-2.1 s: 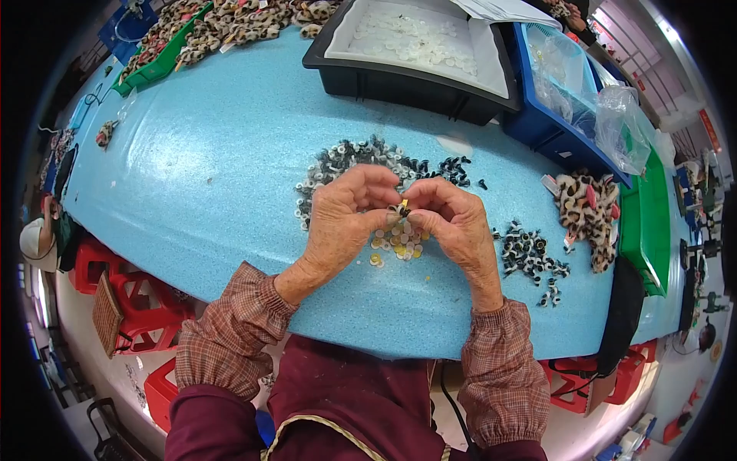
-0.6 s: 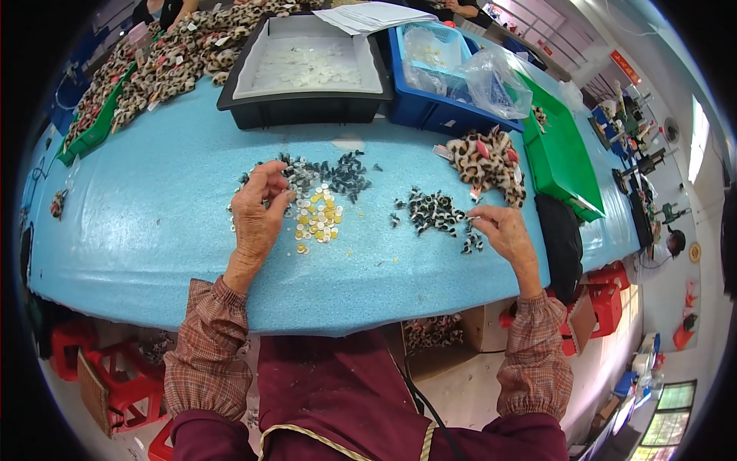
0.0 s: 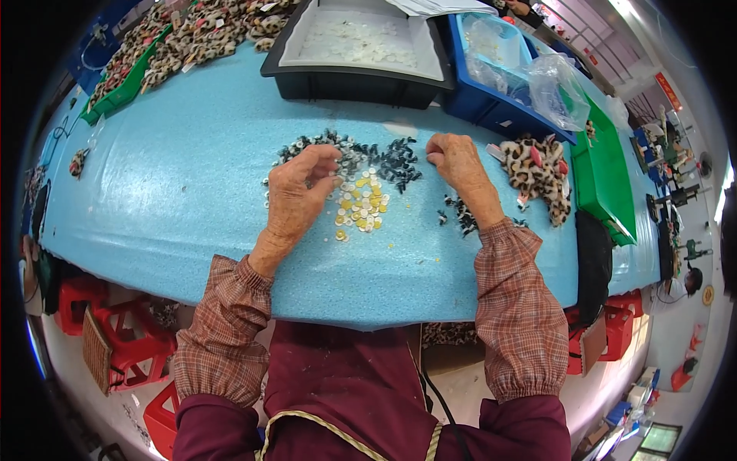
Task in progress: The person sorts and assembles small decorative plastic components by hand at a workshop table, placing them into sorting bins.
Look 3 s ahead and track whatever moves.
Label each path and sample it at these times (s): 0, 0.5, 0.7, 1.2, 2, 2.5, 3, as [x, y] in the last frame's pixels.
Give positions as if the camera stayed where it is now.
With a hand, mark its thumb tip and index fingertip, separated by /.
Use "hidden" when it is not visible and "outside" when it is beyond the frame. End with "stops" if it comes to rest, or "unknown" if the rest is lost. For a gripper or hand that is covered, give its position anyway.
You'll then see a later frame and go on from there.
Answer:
black plastic toy eye: hidden [387, 161] [389, 162] [375, 170] [291, 230] hidden hidden
left hand: [333, 177]/[335, 155] [331, 200]/[333, 194] [338, 220]/[339, 213] [339, 203]/[337, 197] [302, 148]/[298, 143] [307, 159]/[308, 153] [296, 149]/[298, 143]
right hand: [427, 154]/[430, 148] [391, 161]/[387, 152] [393, 160]/[388, 152] [380, 174]/[377, 168] [320, 215]/[308, 208] [305, 245]/[294, 237] [297, 251]/[290, 239]

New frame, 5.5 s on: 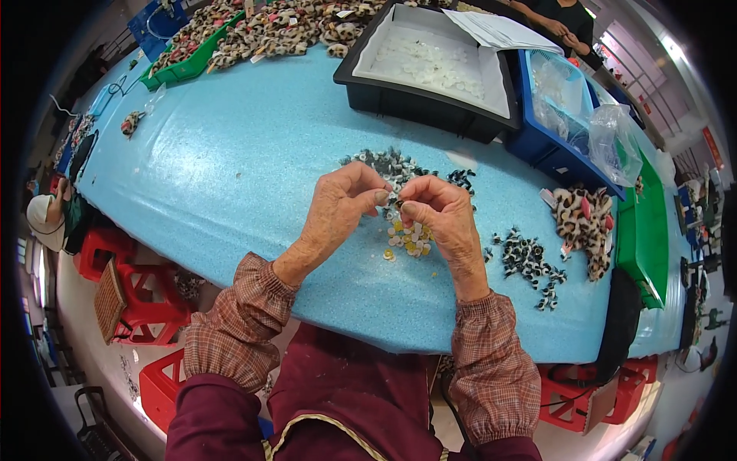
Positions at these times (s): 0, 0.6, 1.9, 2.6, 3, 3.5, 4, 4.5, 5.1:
black plastic toy eye: hidden hidden hidden [464, 194] [441, 193] [408, 230] [408, 223] [405, 229] [408, 223]
left hand: [382, 194]/[379, 190] [359, 173]/[366, 164] [378, 174]/[376, 162] [389, 252]/[391, 243] [387, 255]/[393, 245] [396, 222]/[396, 216] [397, 223]/[398, 216] [400, 228]/[393, 224] [325, 210]/[322, 206]
right hand: [403, 203]/[402, 196] [394, 200]/[382, 184] [560, 250]/[557, 241] [467, 197]/[464, 188] [444, 197]/[443, 185] [412, 233]/[413, 225] [413, 226]/[412, 219] [405, 231]/[409, 222] [412, 224]/[412, 218]

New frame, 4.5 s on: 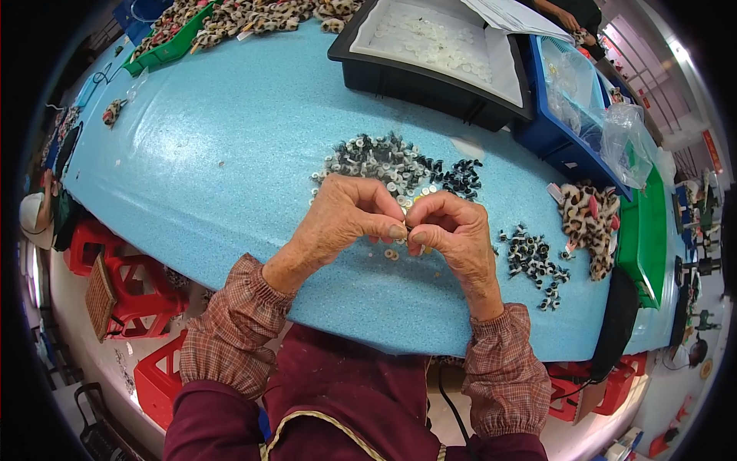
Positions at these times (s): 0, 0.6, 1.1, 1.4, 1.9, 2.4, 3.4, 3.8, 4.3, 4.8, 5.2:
small translucent plastic cap: hidden hidden [360, 213] [397, 217] [401, 215] hidden hidden hidden hidden hidden hidden
left hand: [401, 227]/[394, 222] [316, 203]/[313, 199] [350, 217]/[348, 207] [392, 214]/[386, 211] [392, 212]/[388, 210] [354, 175]/[358, 156] [360, 157]/[360, 154] [364, 163]/[361, 163] [366, 177]/[362, 175] [372, 206]/[376, 202] [380, 224]/[385, 219]
right hand: [408, 231]/[411, 219] [414, 221]/[414, 215] [407, 229]/[411, 215] [405, 231]/[407, 212] [406, 224]/[403, 201] [407, 205]/[401, 195] [533, 294]/[536, 288] [493, 213]/[491, 207] [462, 207]/[461, 200] [456, 182]/[453, 171] [455, 185]/[453, 179]

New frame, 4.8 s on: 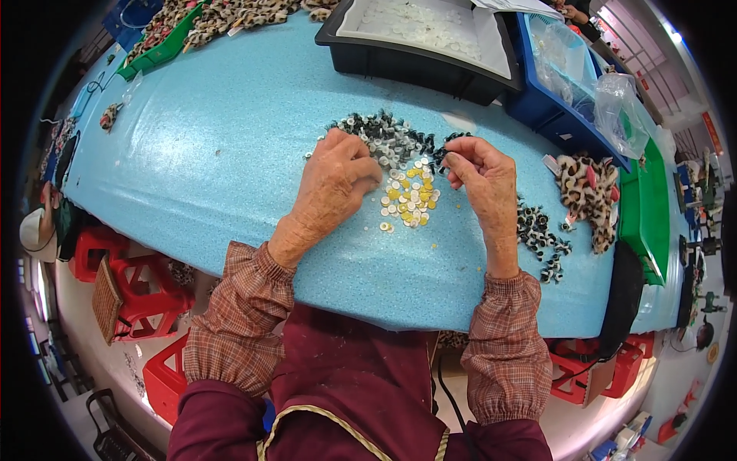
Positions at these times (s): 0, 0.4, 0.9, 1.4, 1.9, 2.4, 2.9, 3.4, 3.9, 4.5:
black plastic toy eye: [442, 153] [444, 157] [433, 159] [438, 156] [420, 170] [395, 187] [393, 194] [423, 165] [400, 185] [395, 184]
small yellow and white disc: hidden [385, 225] [385, 225] [384, 204] [383, 183] [392, 190] [392, 191] hidden hidden hidden
left hand: [367, 182]/[371, 178] [375, 198]/[379, 193] [383, 210]/[386, 203] [380, 237]/[382, 223] [378, 184]/[377, 184] [382, 178]/[385, 181] [388, 198]/[383, 194] [362, 168]/[356, 159] [371, 175]/[366, 169] [382, 179]/[379, 178]
right hand: [449, 154]/[445, 144] [448, 157]/[446, 151] [438, 159]/[437, 153] [443, 159]/[443, 153] [426, 173]/[422, 165] [401, 191]/[399, 182] [396, 199]/[393, 190] [427, 170]/[426, 164] [403, 187]/[402, 172] [402, 189]/[394, 171]

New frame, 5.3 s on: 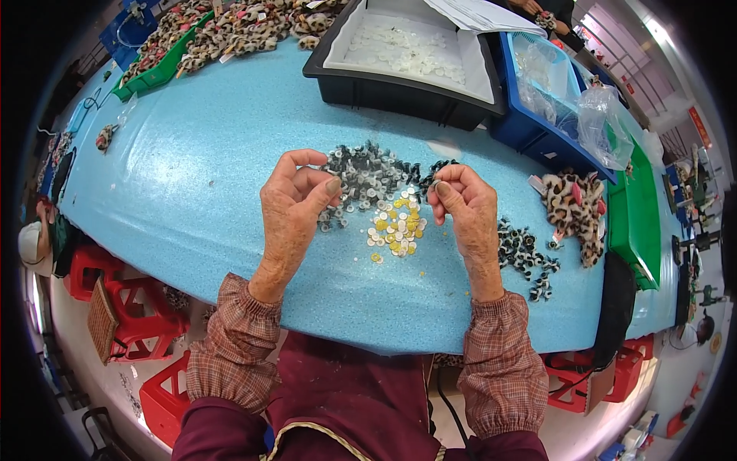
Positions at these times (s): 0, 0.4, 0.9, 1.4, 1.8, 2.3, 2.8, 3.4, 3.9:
black plastic toy eye: hidden hidden hidden hidden [456, 191] [453, 192] [392, 202] [389, 209] [387, 217]
small yellow and white disc: [377, 258] [377, 258] [377, 258] [377, 258] [377, 258] [377, 256] [383, 198] [386, 207] hidden
left hand: [335, 180]/[324, 161] [337, 180]/[332, 164] [321, 228]/[317, 223] [336, 244]/[332, 239] [366, 253]/[364, 246] [371, 252]/[371, 244] [376, 195]/[370, 181] [378, 203]/[374, 189] [370, 206]/[362, 192]
right hand: [435, 182]/[431, 181] [386, 219]/[385, 215] [516, 270]/[518, 263] [456, 198]/[454, 191] [460, 192]/[461, 185] [461, 191]/[461, 180] [393, 209]/[396, 197] [391, 214]/[394, 203] [388, 225]/[391, 212]

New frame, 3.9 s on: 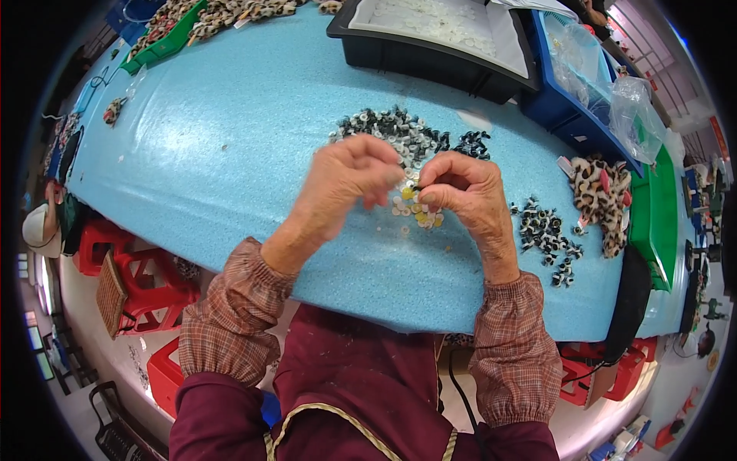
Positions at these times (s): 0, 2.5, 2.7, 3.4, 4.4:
left hand: [399, 175]/[391, 160] [362, 133]/[361, 125] [362, 126]/[361, 121] [389, 160]/[387, 160] [400, 237]/[399, 227]
right hand: [417, 196]/[421, 183] [437, 195]/[436, 195] [507, 255]/[513, 249] [469, 178]/[470, 171] [457, 159]/[459, 153]

